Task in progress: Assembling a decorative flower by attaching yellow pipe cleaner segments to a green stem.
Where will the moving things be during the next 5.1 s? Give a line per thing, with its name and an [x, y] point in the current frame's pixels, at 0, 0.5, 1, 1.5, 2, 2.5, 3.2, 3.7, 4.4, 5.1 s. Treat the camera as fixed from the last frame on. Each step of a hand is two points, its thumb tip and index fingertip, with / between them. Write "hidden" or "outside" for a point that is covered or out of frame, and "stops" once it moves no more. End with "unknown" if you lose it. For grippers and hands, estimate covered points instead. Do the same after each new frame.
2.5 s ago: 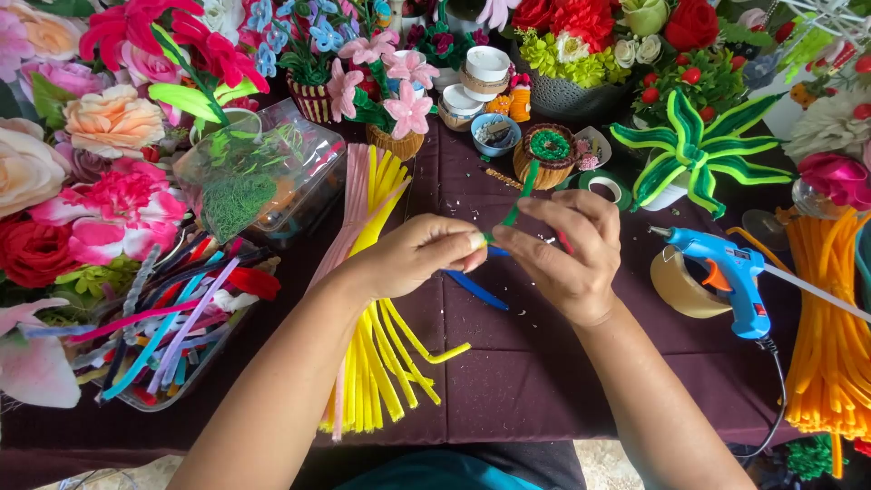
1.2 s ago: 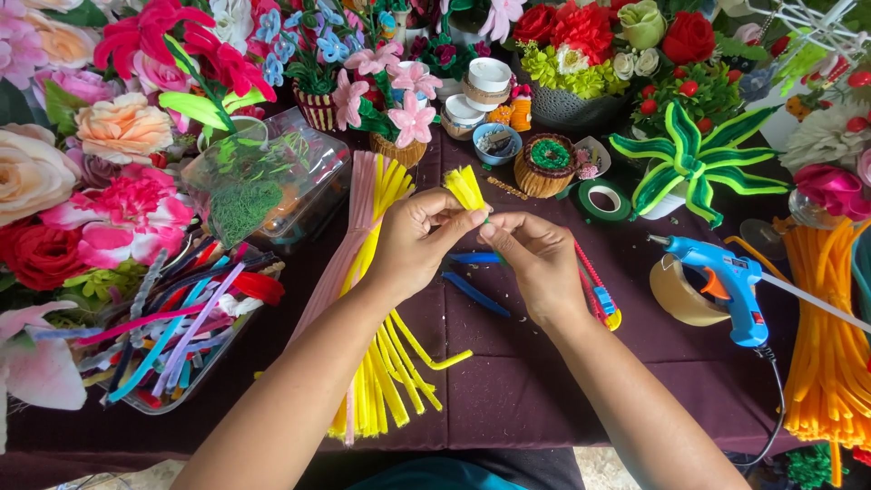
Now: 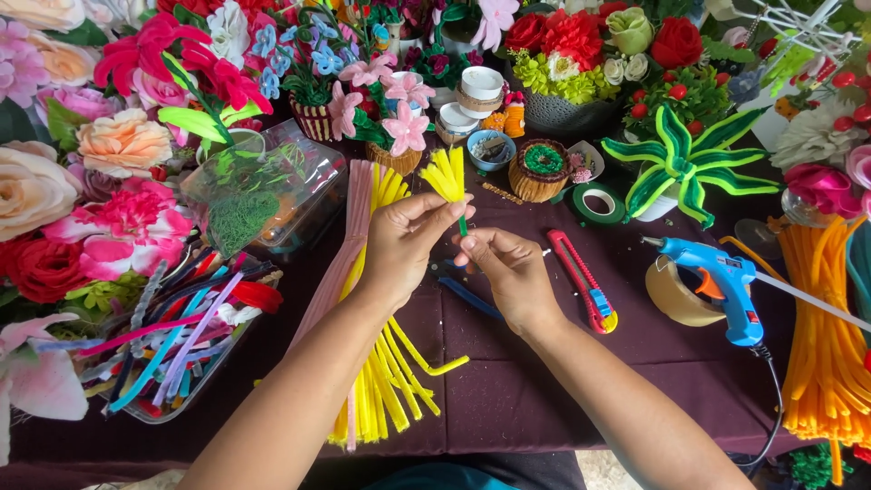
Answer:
yellow pipe cleaner flower with green stem: [455, 200] [451, 193] [491, 234] [479, 224] [495, 245] [491, 239] [472, 216] [502, 257] [488, 233] [475, 230]
left hand: [463, 203]/[468, 208] [454, 197]/[464, 191] [493, 239]/[497, 243] [483, 228]/[489, 237] [495, 247]/[498, 257] [489, 243]/[492, 251] [472, 222]/[477, 232] [499, 260]/[498, 263] [489, 236]/[497, 239] [477, 225]/[477, 240]
right hand: [460, 240]/[453, 239] [459, 245]/[445, 249] [510, 211]/[508, 209] [505, 210]/[505, 203] [505, 228]/[498, 216] [505, 219]/[513, 212] [520, 251]/[503, 237] [495, 244]/[495, 232] [496, 237]/[500, 235] [480, 250]/[487, 257]

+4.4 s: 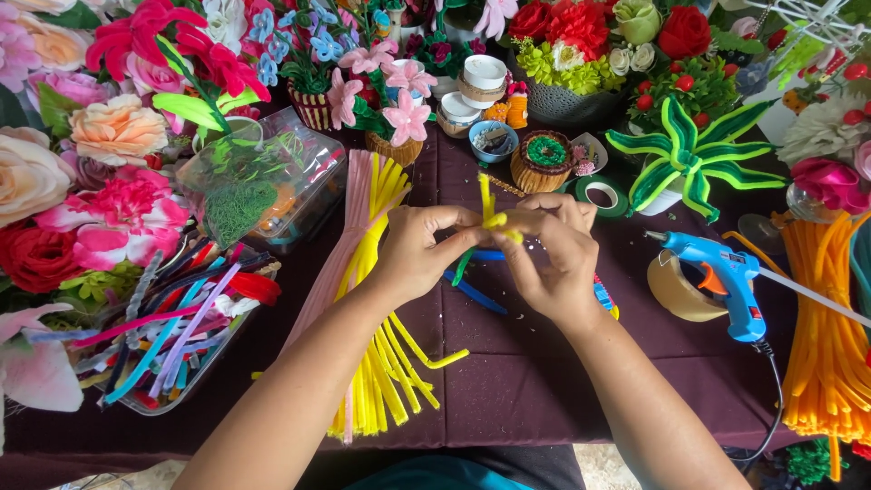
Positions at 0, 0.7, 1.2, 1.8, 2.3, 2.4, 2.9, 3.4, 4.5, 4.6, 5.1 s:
yellow pipe cleaner flower with green stem: [490, 225] [476, 221] [468, 210] [453, 191] [438, 181] [443, 183] [458, 197] [463, 203] [474, 222] stops
left hand: [491, 228]/[499, 231] [478, 217]/[478, 232] [471, 203]/[473, 212] [459, 186]/[458, 194] [438, 177]/[438, 183] [446, 179]/[447, 180] [465, 195]/[465, 196] [464, 200]/[470, 207] [478, 222]/[483, 219] stops
right hand: [498, 229]/[501, 227] [482, 243]/[488, 249] [492, 228]/[507, 212] [466, 234]/[474, 236] [423, 242]/[437, 225] [437, 227]/[449, 215] [497, 181]/[492, 170] [463, 198]/[468, 200] [507, 212]/[495, 212] [500, 217]/[489, 219] [493, 226]/[494, 231]

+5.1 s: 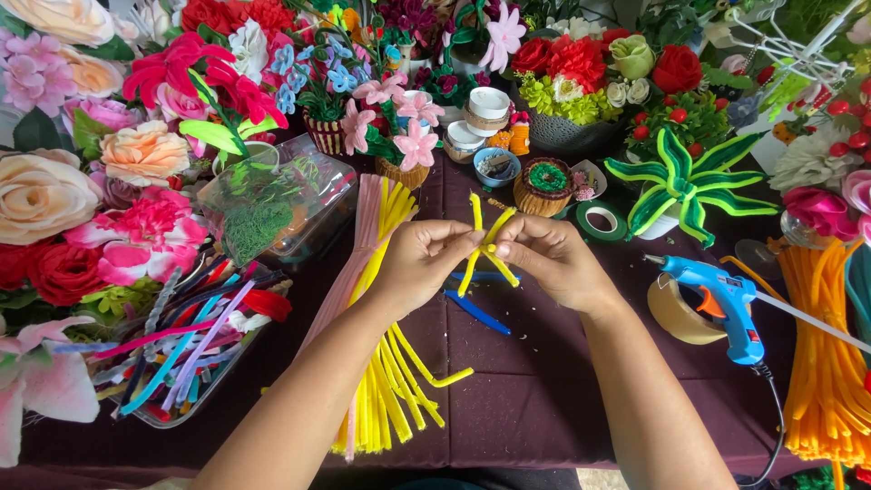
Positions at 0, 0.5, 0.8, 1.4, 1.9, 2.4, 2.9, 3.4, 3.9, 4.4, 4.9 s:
left hand: [484, 240]/[491, 242] [485, 237]/[497, 240] [484, 241]/[494, 238] [477, 236]/[485, 224] [485, 239]/[487, 226] [479, 237]/[483, 232] [475, 241]/[476, 231] [478, 249]/[480, 238] [479, 239]/[485, 236] [475, 236]/[484, 223] [483, 245]/[488, 239]
right hand: [497, 247]/[498, 252] [492, 253]/[497, 252] [492, 250]/[497, 248] [481, 240]/[486, 234] [483, 246]/[493, 247] [495, 237]/[495, 236] [498, 235]/[488, 234] [489, 244]/[483, 243] [497, 240]/[495, 241] [485, 226]/[493, 219] [479, 231]/[484, 229]

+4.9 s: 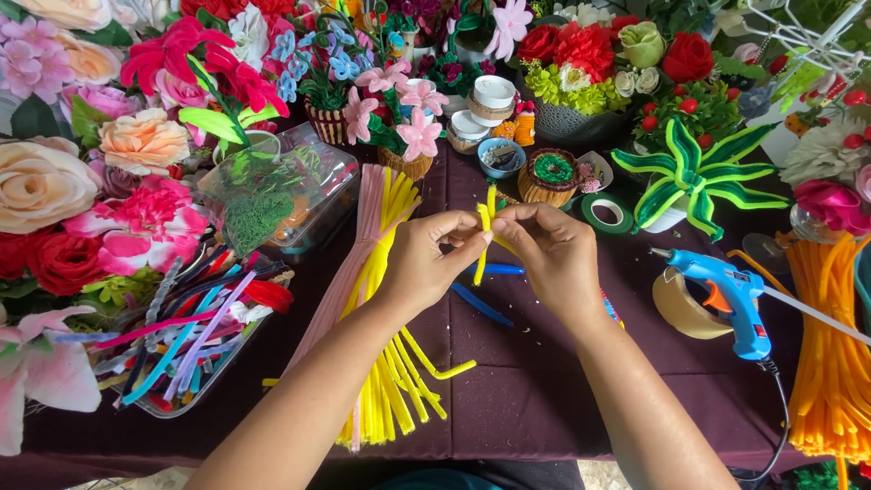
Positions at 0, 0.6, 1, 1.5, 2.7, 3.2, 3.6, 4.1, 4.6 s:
yellow pipe cleaner flower with green stem: [489, 231] [482, 220] [476, 217] [484, 224] [494, 237] [491, 227] [495, 229] [496, 228] [480, 217]
left hand: [488, 238]/[493, 232] [480, 222]/[487, 218] [476, 218]/[479, 209] [480, 221]/[484, 212] [497, 240]/[501, 239] [490, 227]/[490, 236] [495, 235]/[497, 230] [492, 232]/[497, 226] [481, 222]/[484, 219]
right hand: [484, 223]/[489, 222] [514, 214]/[505, 213] [498, 238]/[489, 237] [492, 247]/[486, 243] [497, 261]/[506, 254] [489, 240]/[491, 230] [492, 242]/[498, 229] [493, 243]/[497, 233] [501, 233]/[520, 223]

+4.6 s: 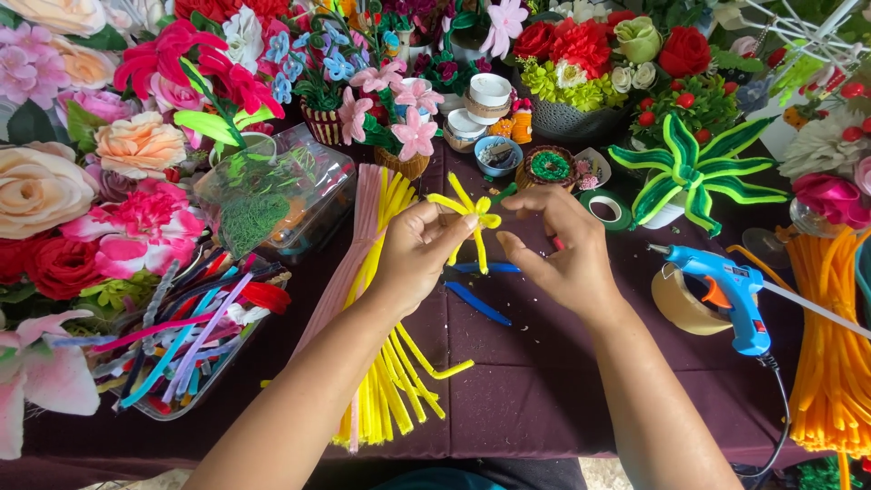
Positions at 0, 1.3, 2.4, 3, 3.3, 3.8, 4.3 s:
left hand: [476, 221]/[480, 218] [478, 236]/[480, 240] [480, 226]/[480, 231] [478, 237]/[476, 233] [487, 235]/[481, 236] [485, 227]/[484, 233] [491, 233]/[488, 239]
right hand: [496, 232]/[515, 222] [502, 241]/[487, 237] [495, 217]/[492, 232] [499, 231]/[488, 231] [490, 234]/[491, 240] [489, 220]/[492, 234] [481, 224]/[481, 219]

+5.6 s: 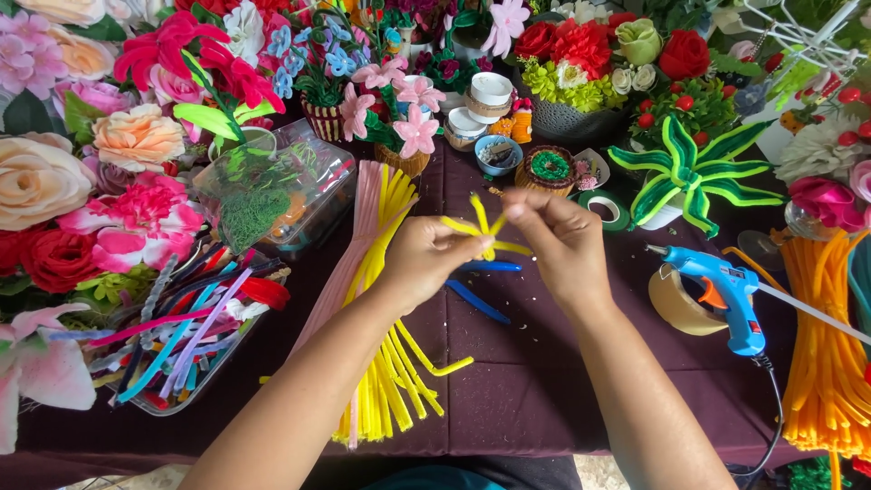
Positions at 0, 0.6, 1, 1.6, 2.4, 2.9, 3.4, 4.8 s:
yellow pipe cleaner flower with green stem: [487, 241] [484, 238] [485, 230] [488, 229] [490, 221] [481, 216] [485, 226] [474, 218]
left hand: [489, 243]/[490, 242] [488, 234]/[488, 238] [482, 224]/[489, 227] [493, 232]/[499, 227] [485, 230]/[496, 219] [475, 227]/[486, 213] [482, 232]/[487, 226] [469, 226]/[476, 224]
right hand: [509, 205]/[504, 197] [503, 244]/[493, 243] [498, 245]/[495, 245] [486, 236]/[493, 231] [491, 235]/[493, 232] [500, 233]/[500, 217] [495, 232]/[496, 239] [505, 218]/[500, 197]

